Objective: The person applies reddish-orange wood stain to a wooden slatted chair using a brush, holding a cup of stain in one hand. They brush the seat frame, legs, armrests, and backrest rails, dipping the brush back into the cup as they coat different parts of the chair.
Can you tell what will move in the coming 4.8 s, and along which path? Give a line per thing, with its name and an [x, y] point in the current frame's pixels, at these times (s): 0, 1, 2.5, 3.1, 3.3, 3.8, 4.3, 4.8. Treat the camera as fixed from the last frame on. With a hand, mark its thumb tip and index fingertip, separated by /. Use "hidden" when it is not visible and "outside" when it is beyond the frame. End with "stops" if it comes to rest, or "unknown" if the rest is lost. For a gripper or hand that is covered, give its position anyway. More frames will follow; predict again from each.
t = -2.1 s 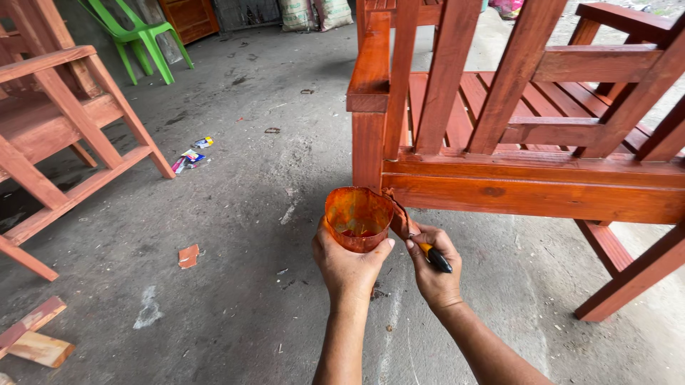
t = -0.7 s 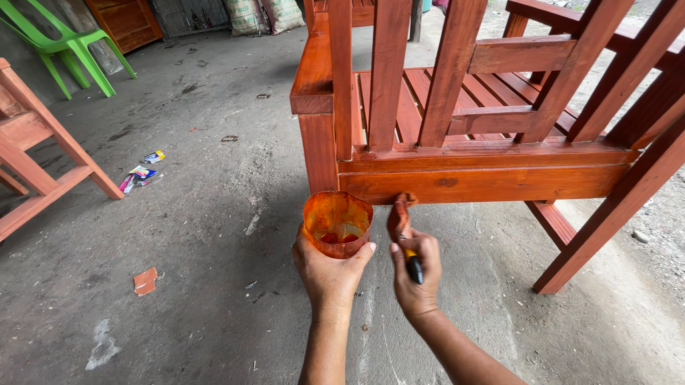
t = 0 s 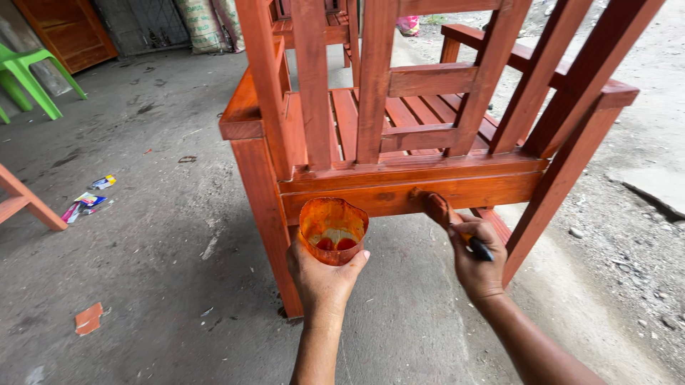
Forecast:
orange-stained plastic cup: [333, 231] [398, 228] [404, 229] [419, 230] [428, 228] [428, 233] [451, 237] [458, 241]
paintbrush with black and yellow handle: [456, 225] [586, 157] [561, 152] [543, 206] [517, 239] [517, 244] [512, 247] [500, 272]
left hand: [365, 254]/[302, 227] [424, 257]/[369, 218] [431, 260]/[373, 219] [443, 262]/[388, 218] [451, 260]/[395, 216] [454, 265]/[397, 223] [472, 269]/[418, 224] [476, 271]/[425, 229]
right hand: [449, 230]/[456, 230] [578, 138]/[587, 153] [549, 164]/[558, 170] [535, 217]/[541, 217] [508, 253]/[512, 252] [509, 277]/[496, 274] [509, 280]/[501, 282] [497, 308]/[490, 306]

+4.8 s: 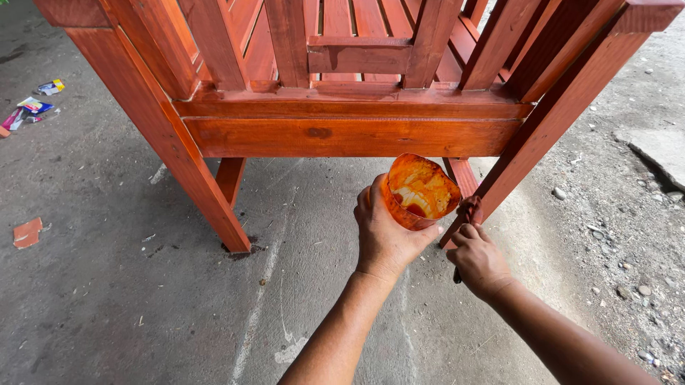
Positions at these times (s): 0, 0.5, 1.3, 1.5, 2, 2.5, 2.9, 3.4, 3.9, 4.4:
orange-stained plastic cup: [421, 191] [414, 202] [405, 218] [409, 217] [412, 219] [435, 217] [433, 217] [426, 222] [450, 216] [427, 220]
paintbrush with black and yellow handle: [469, 227] [464, 235] [435, 248] [443, 247] [468, 246] [498, 244] [471, 257] [469, 256] [540, 209] [485, 249]
left hand: [435, 226]/[385, 174] [430, 239]/[383, 187] [415, 254]/[371, 202] [422, 254]/[376, 201] [423, 256]/[378, 201] [450, 255]/[404, 199] [447, 258]/[401, 200] [437, 260]/[394, 203] [462, 257]/[421, 196] [440, 258]/[400, 201]
right hand: [457, 262]/[450, 260] [458, 270]/[452, 269] [416, 270]/[407, 256] [410, 255]/[402, 239] [413, 254]/[417, 247] [494, 255]/[491, 253] [478, 268]/[471, 268] [470, 270]/[467, 268] [531, 222]/[532, 224] [479, 270]/[476, 271]

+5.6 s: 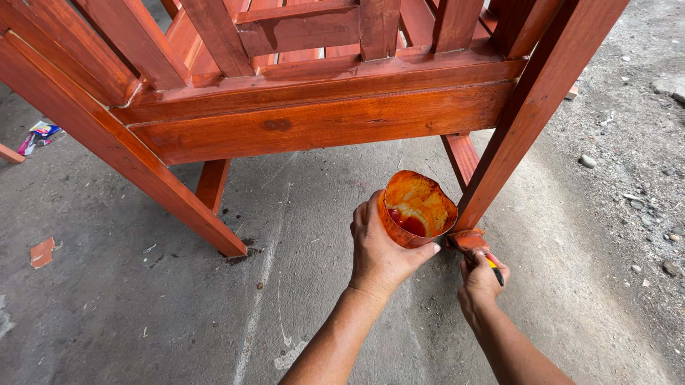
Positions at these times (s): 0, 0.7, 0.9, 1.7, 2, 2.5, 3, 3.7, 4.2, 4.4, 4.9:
orange-stained plastic cup: [417, 209] [421, 208] [415, 206] [428, 204] [422, 205] [438, 203] [432, 186] [458, 143] [457, 124] [455, 117] [460, 115]
paintbrush with black and yellow handle: [477, 253] [491, 262] [482, 254] [487, 263] [499, 227] [524, 194] [498, 230] [592, 103] [577, 126] [587, 144] [576, 145]
left hand: [433, 249]/[381, 190] [438, 250]/[384, 189] [432, 248]/[379, 187] [446, 246]/[393, 183] [440, 247]/[389, 184] [455, 249]/[402, 182] [448, 231]/[394, 167] [483, 193]/[421, 121] [485, 171]/[416, 100] [482, 165]/[415, 93] [486, 161]/[420, 93]
right hand: [480, 242]/[494, 248] [498, 257]/[512, 258] [487, 250]/[500, 251] [498, 263]/[505, 264] [514, 226]/[519, 225] [539, 210]/[549, 207] [525, 227]/[515, 225] [639, 100]/[629, 97] [592, 144]/[604, 142] [612, 160]/[617, 157] [588, 163]/[599, 162]

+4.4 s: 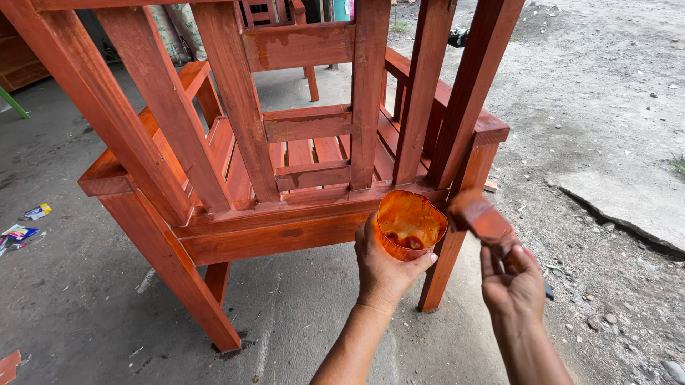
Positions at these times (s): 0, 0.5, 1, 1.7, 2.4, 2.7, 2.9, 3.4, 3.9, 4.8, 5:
orange-stained plastic cup: [410, 225] [413, 223] [411, 222] [416, 223] [410, 216] [410, 214] [408, 215] [405, 211] [400, 217] [382, 215] [373, 211]
paintbrush with black and yellow handle: [500, 236] [495, 235] [490, 232] [527, 176] [500, 196] [492, 183] [472, 237] [510, 174] [471, 266] [463, 233] [483, 202]
left hand: [433, 257]/[381, 209] [435, 253]/[384, 208] [436, 256]/[383, 207] [440, 257]/[388, 207] [434, 249]/[384, 201] [433, 247]/[384, 199] [431, 249]/[380, 200] [429, 245]/[379, 197] [427, 248]/[373, 203] [407, 247]/[353, 203] [401, 242]/[348, 200]
right hand: [517, 248]/[520, 245] [506, 248]/[513, 247] [505, 230]/[502, 228] [547, 182]/[554, 182] [492, 213]/[498, 213] [482, 205]/[487, 208] [463, 252]/[463, 256] [501, 195]/[505, 198] [466, 283]/[468, 282] [457, 231]/[462, 236] [474, 199]/[480, 206]

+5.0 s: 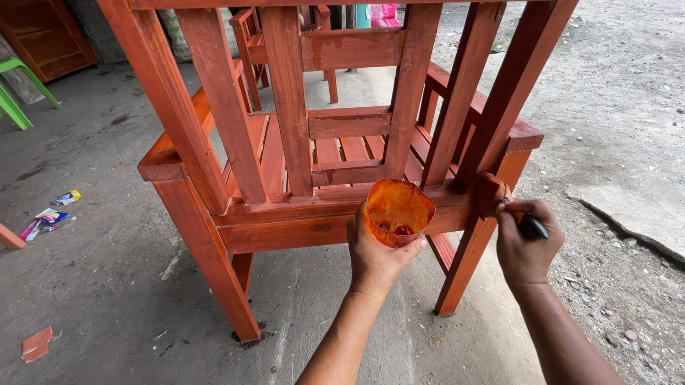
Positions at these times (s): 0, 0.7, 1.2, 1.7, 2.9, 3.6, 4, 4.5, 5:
orange-stained plastic cup: [398, 213] [375, 227] [355, 268] [336, 284] [268, 258] [289, 255] [303, 254] [306, 249] [289, 238]
paintbrush with black and yellow handle: [508, 209] [462, 207] [356, 248] [335, 275] [283, 196] [324, 191] [345, 193] [400, 190] [458, 183]
left hand: [424, 244]/[374, 200] [399, 255]/[350, 214] [370, 300]/[327, 248] [362, 315]/[316, 261] [295, 282]/[245, 250] [314, 280]/[272, 247] [328, 280]/[283, 245] [332, 277]/[281, 239] [318, 263]/[268, 230]
right hand: [499, 205]/[505, 212] [454, 210]/[461, 208] [363, 264]/[352, 256] [331, 292]/[321, 280] [286, 204]/[283, 201] [324, 202]/[327, 195] [344, 202]/[350, 196] [399, 200]/[403, 194] [458, 191]/[457, 187]

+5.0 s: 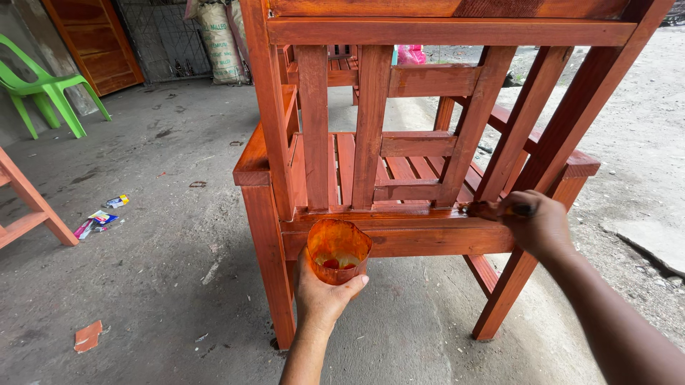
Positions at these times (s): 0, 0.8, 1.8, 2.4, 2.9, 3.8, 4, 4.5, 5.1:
orange-stained plastic cup: [338, 251] [351, 242] [382, 240] [370, 237] [375, 239] [382, 239] [386, 239] [399, 235] [467, 189]
paintbrush with black and yellow handle: [500, 210] [480, 214] [516, 217] [519, 215] [520, 194] [527, 197] [534, 203] [557, 182] [628, 84]
left hand: [365, 277]/[318, 243] [377, 270]/[329, 234] [407, 268]/[360, 228] [396, 267]/[350, 227] [399, 268]/[353, 228] [408, 270]/[361, 230] [413, 270]/[365, 228] [424, 266]/[379, 220] [490, 225]/[445, 174]
right hand: [499, 217]/[499, 213] [472, 215]/[474, 219] [514, 223]/[513, 221] [518, 217]/[516, 217] [506, 194]/[510, 192] [520, 194]/[521, 196] [527, 193]/[532, 193] [545, 179]/[559, 177] [610, 79]/[638, 76]

